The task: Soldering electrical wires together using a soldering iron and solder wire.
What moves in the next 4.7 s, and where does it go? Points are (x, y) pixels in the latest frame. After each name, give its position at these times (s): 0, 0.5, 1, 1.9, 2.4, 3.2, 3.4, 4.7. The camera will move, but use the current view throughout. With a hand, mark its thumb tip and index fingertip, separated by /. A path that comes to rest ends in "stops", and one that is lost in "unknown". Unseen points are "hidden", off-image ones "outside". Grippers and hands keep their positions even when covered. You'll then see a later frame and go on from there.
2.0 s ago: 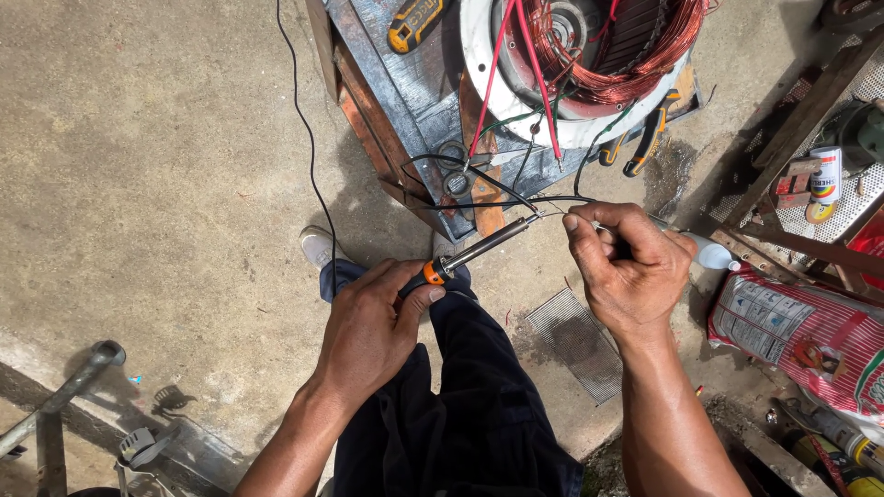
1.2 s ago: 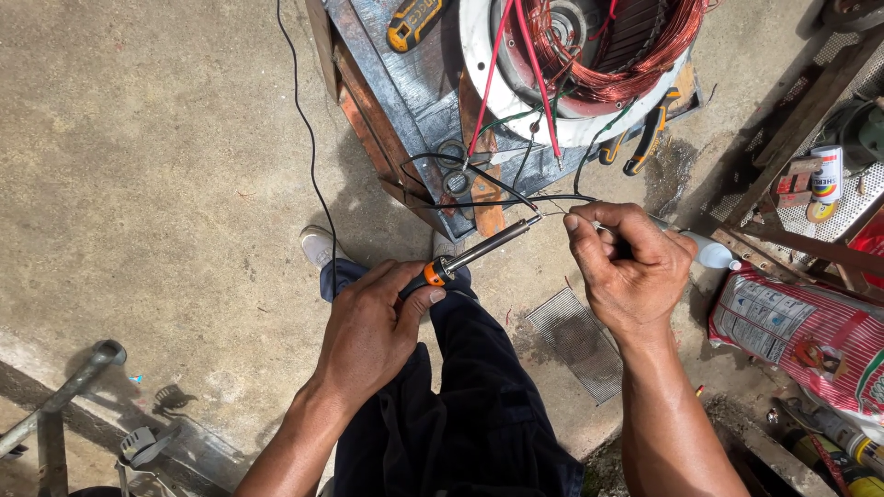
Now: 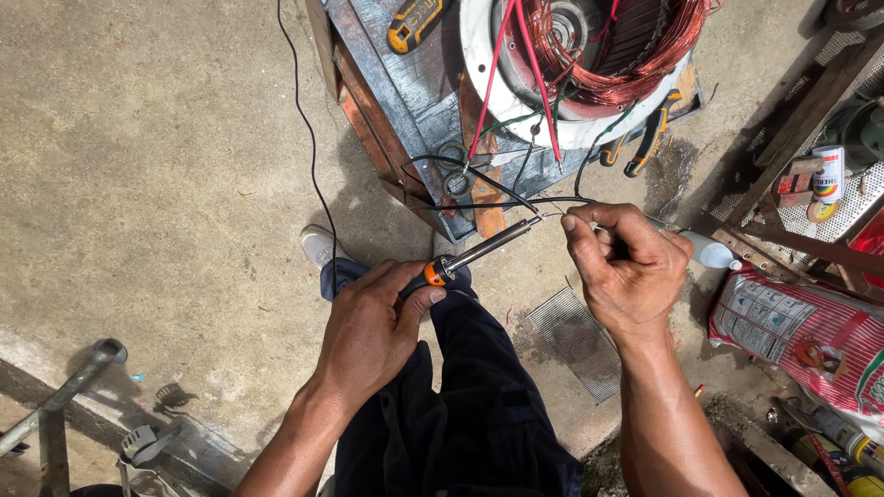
thin silver solder wire: (559, 214) (557, 215) (581, 226) (570, 222) (571, 224) (570, 224) (566, 222) (576, 217)
right hand: (570, 218)/(575, 225) (567, 217)/(571, 221) (591, 216)/(603, 230) (573, 223)/(579, 234) (573, 225)/(580, 235) (571, 225)/(578, 236) (571, 225)/(578, 234) (583, 219)/(584, 226)

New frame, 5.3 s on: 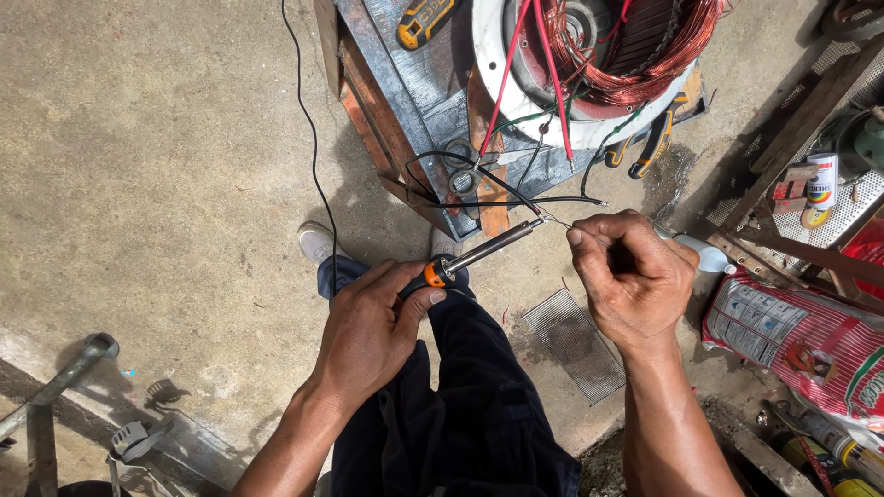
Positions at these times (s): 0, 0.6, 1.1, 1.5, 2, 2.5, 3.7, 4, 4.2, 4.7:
thin silver solder wire: (568, 226) (568, 228) (565, 231) (563, 231) (588, 249) (578, 223) (569, 225) stops
right hand: (574, 227)/(580, 239) (573, 232)/(579, 243) (572, 235)/(577, 247) (570, 235)/(574, 247) (608, 221)/(598, 217) (591, 232)/(599, 232) (576, 224)/(583, 238) stops

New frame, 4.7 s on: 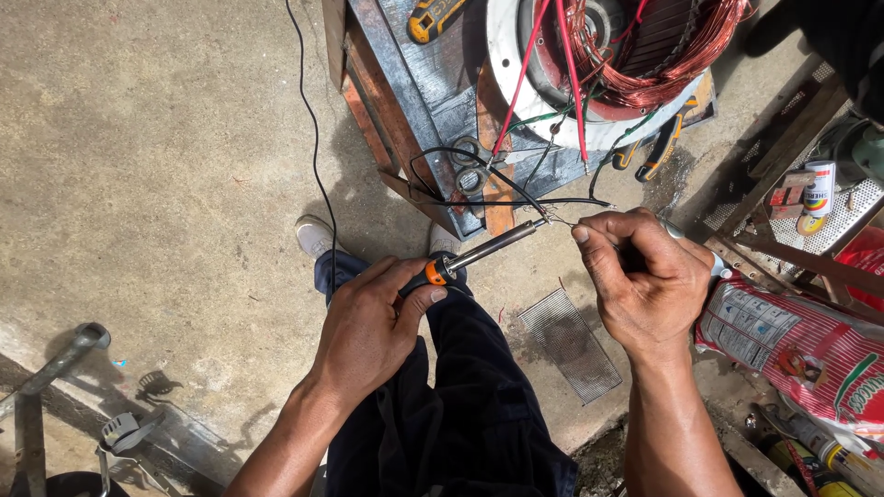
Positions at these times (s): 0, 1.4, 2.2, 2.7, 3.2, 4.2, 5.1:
thin silver solder wire: (570, 225) (569, 221) (589, 224) (586, 229) (574, 227) stops
right hand: (578, 225)/(584, 237) (575, 222)/(583, 235) (603, 225)/(619, 208) (598, 237)/(607, 248) (581, 233)/(589, 240) (582, 235)/(586, 240) (589, 234)/(591, 239)

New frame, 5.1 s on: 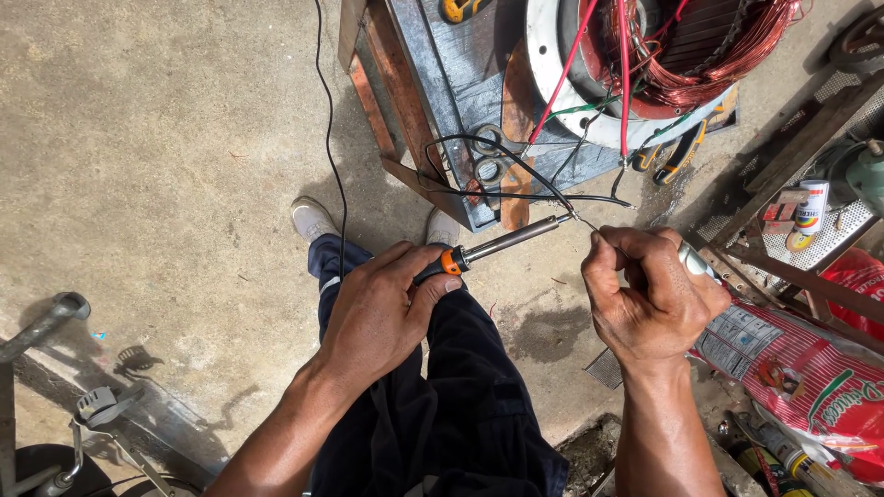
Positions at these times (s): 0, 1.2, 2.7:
thin silver solder wire: (594, 229) (604, 229) (640, 278)
right hand: (605, 235)/(608, 241) (615, 238)/(624, 249) (684, 270)/(694, 284)

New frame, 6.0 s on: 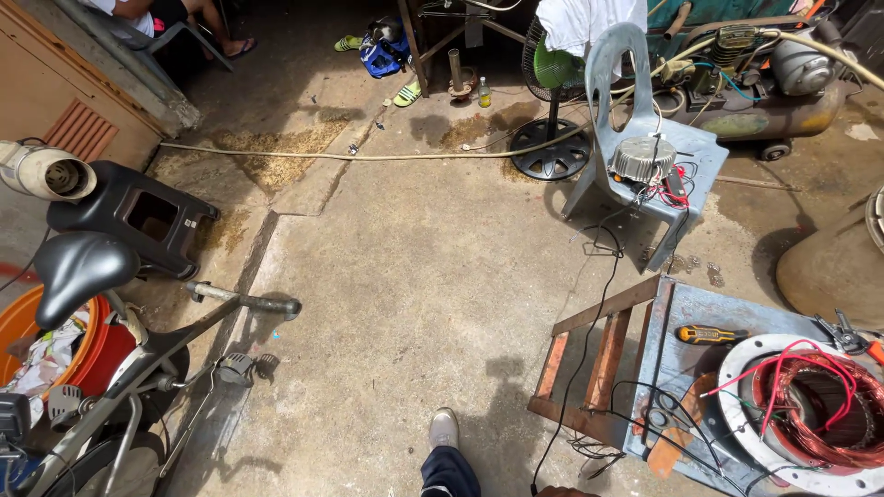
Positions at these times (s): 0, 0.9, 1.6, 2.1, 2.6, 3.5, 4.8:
thin silver solder wire: hidden outside (764, 471) stops

